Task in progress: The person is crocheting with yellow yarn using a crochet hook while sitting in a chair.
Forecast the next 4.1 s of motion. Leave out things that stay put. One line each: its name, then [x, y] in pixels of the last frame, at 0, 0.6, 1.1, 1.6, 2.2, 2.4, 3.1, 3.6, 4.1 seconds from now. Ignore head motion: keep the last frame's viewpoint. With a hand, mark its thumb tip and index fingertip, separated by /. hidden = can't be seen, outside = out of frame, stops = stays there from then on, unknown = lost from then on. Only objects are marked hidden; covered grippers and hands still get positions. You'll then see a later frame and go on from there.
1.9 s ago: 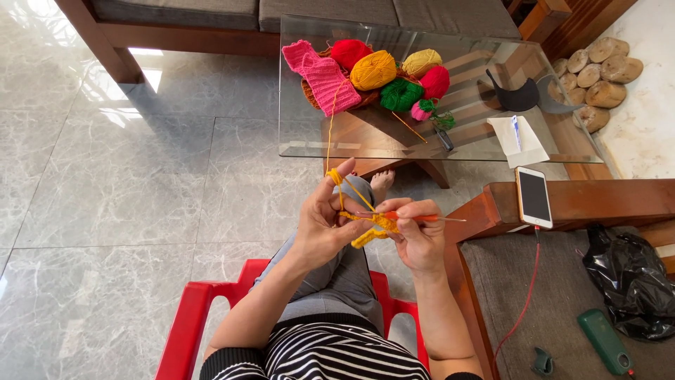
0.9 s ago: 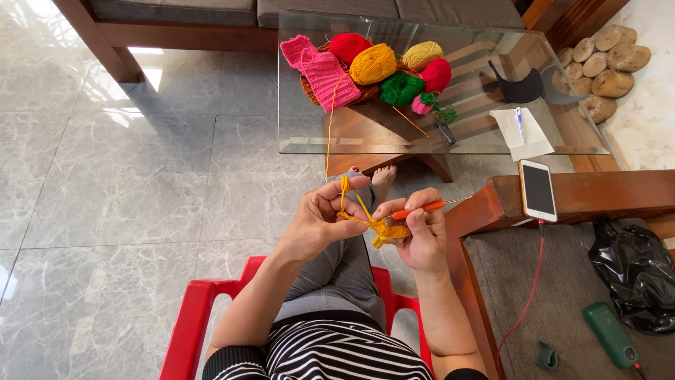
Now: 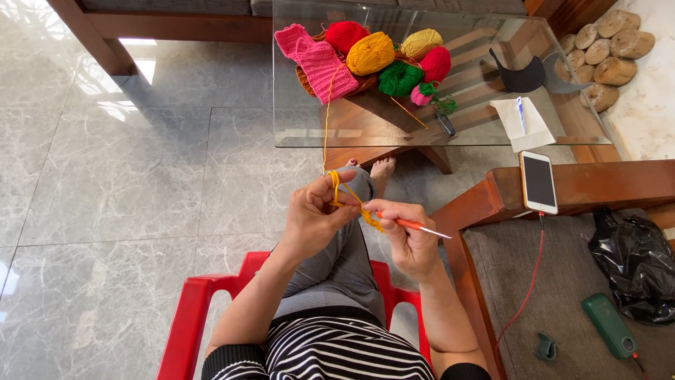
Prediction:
orange-handled crochet hook: [408, 224] [404, 229] [395, 241] [410, 240] [414, 239] [402, 248] [408, 210] [412, 208] [427, 232]
yellow crochet piece: [371, 220] [361, 212] [366, 221] [369, 228] [367, 231] [359, 228] [372, 213] [384, 232] [398, 255]
left hand: [359, 208]/[356, 176] [362, 191]/[348, 170] [371, 197]/[350, 165] [367, 213]/[351, 165] [361, 211]/[360, 184] [354, 211]/[354, 183] [374, 209]/[366, 179] [357, 208]/[343, 209] [337, 182]/[325, 191]
right hand: [383, 218]/[383, 215] [384, 220]/[384, 216] [375, 224]/[376, 220] [384, 228]/[384, 225] [389, 231]/[393, 226] [376, 237]/[377, 233] [387, 205]/[391, 203] [399, 213]/[397, 211] [417, 240]/[415, 237]

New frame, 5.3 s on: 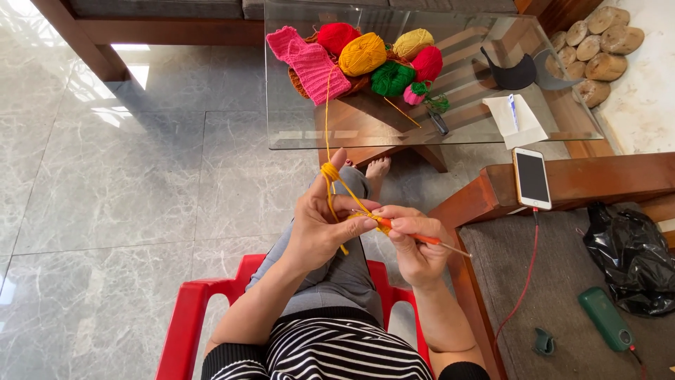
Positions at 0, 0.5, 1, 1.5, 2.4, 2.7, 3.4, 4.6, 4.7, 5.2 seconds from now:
orange-handled crochet hook: [415, 233] [387, 244] [410, 245] [415, 264] [404, 227] [404, 227] [405, 240] [419, 253] [418, 254] [393, 213]
yellow crochet piece: [376, 224] [378, 222] [372, 232] [375, 243] [371, 226] [371, 226] [364, 230] [346, 247] [341, 251] [370, 232]
left hand: [376, 226]/[343, 154] [376, 220]/[332, 158] [363, 231]/[327, 153] [364, 235]/[351, 166] [372, 231]/[344, 165] [374, 226]/[348, 163] [363, 223]/[337, 160] [345, 238]/[362, 198] [340, 242]/[364, 206] [359, 214]/[353, 186]
right hand: [394, 231]/[396, 228] [377, 234]/[369, 230] [392, 243]/[391, 238] [392, 253]/[395, 251] [390, 226]/[394, 221] [390, 225]/[393, 220] [380, 233]/[379, 230] [394, 257]/[392, 250] [394, 259]/[392, 256] [388, 211]/[385, 208]

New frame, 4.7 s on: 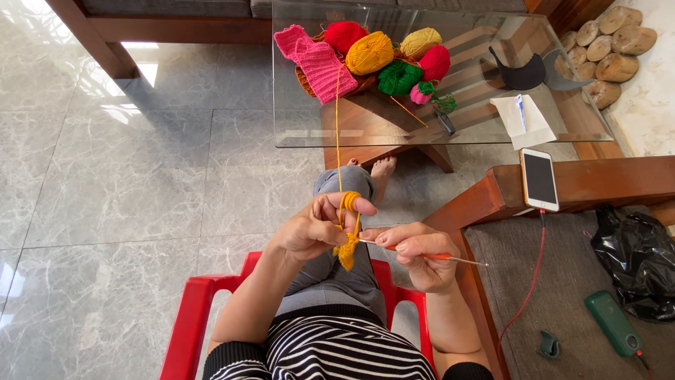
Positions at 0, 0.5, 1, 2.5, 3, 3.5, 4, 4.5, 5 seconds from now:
orange-handled crochet hook: [424, 253] [399, 212] [419, 208] [424, 230] [430, 241] [389, 256] [423, 229] [420, 218] [419, 214]
yellow crochet piece: [347, 249] [376, 231] [393, 238] [397, 262] [395, 244] [396, 226] [387, 238] [392, 240] [391, 241]
left hand: [346, 241]/[370, 205] [365, 213]/[360, 185] [351, 215]/[347, 212] [321, 260]/[344, 182] [385, 237]/[334, 151] [380, 228]/[352, 157] [376, 248]/[347, 151] [379, 247]/[361, 163] [369, 247]/[359, 165]
right hand: [400, 258]/[398, 255] [394, 210]/[391, 208] [410, 210]/[405, 210] [416, 238]/[411, 237] [413, 239]/[415, 233] [378, 252]/[372, 252] [409, 229]/[408, 226] [410, 219]/[409, 218] [414, 214]/[410, 214]

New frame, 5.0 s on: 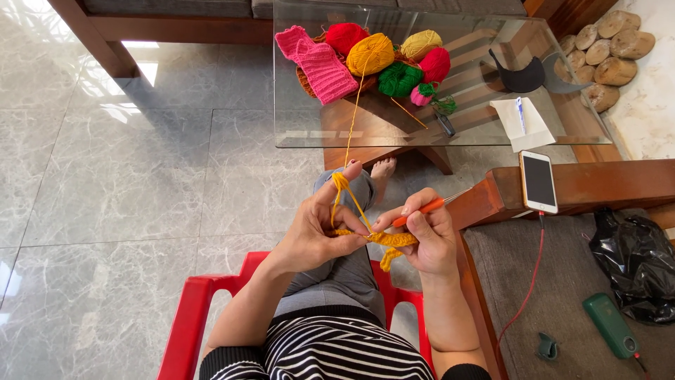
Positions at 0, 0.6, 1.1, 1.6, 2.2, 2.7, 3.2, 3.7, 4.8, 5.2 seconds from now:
orange-handled crochet hook: [419, 213] [420, 225] [394, 249] [402, 240] [424, 224] [420, 217] [413, 239] [387, 242] [430, 242] [425, 225]
yellow crochet piece: [391, 241] [389, 242] [371, 222] [369, 221] [388, 241] [393, 232] [381, 232] [379, 223] [377, 248] [375, 260]
left hand: [369, 246]/[359, 164] [363, 238]/[355, 165] [358, 214]/[331, 157] [365, 224]/[338, 154] [360, 230]/[352, 164] [361, 224]/[358, 174] [378, 230]/[364, 173] [382, 221]/[361, 170] [371, 232]/[365, 179] [374, 242]/[372, 187]
right hand: [414, 214]/[410, 213] [403, 225]/[402, 224] [370, 236]/[370, 232] [379, 235]/[381, 231] [413, 224]/[412, 221] [407, 217]/[410, 214] [393, 234]/[395, 231] [375, 233]/[373, 238] [411, 240]/[412, 234] [417, 229]/[416, 222]

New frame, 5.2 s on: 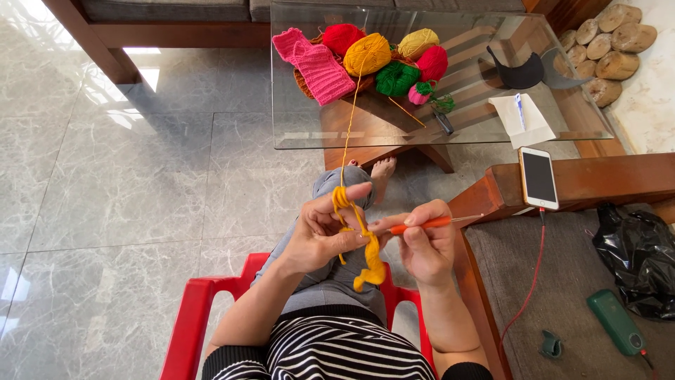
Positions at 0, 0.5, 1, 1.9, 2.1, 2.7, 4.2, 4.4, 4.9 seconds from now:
orange-handled crochet hook: [422, 225] [397, 242] [409, 238] [424, 251] [417, 262] [411, 266] [412, 244] [411, 245] [406, 247]
yellow crochet piece: [372, 261] [373, 219] [367, 231] [375, 254] [381, 238] [372, 238] [376, 238] [379, 239] [377, 244]
left hand: [371, 242]/[368, 187] [376, 224]/[356, 185] [365, 222]/[338, 160] [364, 235]/[352, 176] [375, 233]/[334, 167] [371, 232]/[324, 158] [380, 236]/[332, 169] [382, 233]/[350, 164] [380, 230]/[330, 162]
right hand: [413, 229]/[413, 222] [377, 232]/[376, 231] [389, 239]/[388, 234] [407, 252]/[410, 244] [392, 254]/[398, 249] [387, 255]/[389, 252] [397, 243]/[396, 235] [397, 242]/[393, 237] [386, 242]/[382, 238]

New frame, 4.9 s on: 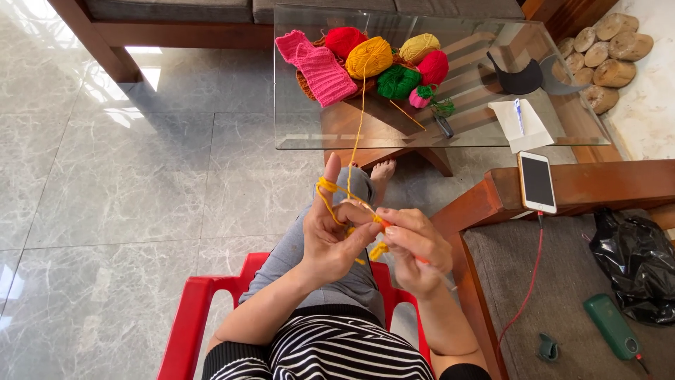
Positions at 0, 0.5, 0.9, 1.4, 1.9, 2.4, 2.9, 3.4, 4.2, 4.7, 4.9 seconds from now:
orange-handled crochet hook: [407, 246] [405, 248] [406, 263] [423, 271] [421, 266] [427, 235] [419, 215] [387, 246] [424, 217] stops
yellow crochet piece: [379, 243] [371, 235] [370, 229] [358, 252] [352, 260] [370, 260] [388, 228] [402, 219] [391, 237] stops
left hand: [381, 229]/[333, 162] [369, 231]/[333, 153] [368, 226]/[324, 155] [363, 232]/[355, 169] [355, 233]/[373, 192] [372, 250]/[371, 186] [376, 223]/[357, 170] [381, 220]/[354, 165] [371, 243]/[369, 184] [368, 237]/[374, 198] [365, 232]/[372, 199]
right hand: [387, 241]/[384, 237] [387, 248]/[382, 245] [386, 254]/[388, 249] [404, 272]/[406, 264] [394, 269]/[391, 260] [418, 238]/[414, 233] [412, 213]/[409, 210] [376, 240]/[371, 241] [415, 219]/[411, 214] [412, 218]/[410, 215] [409, 221]/[408, 217]

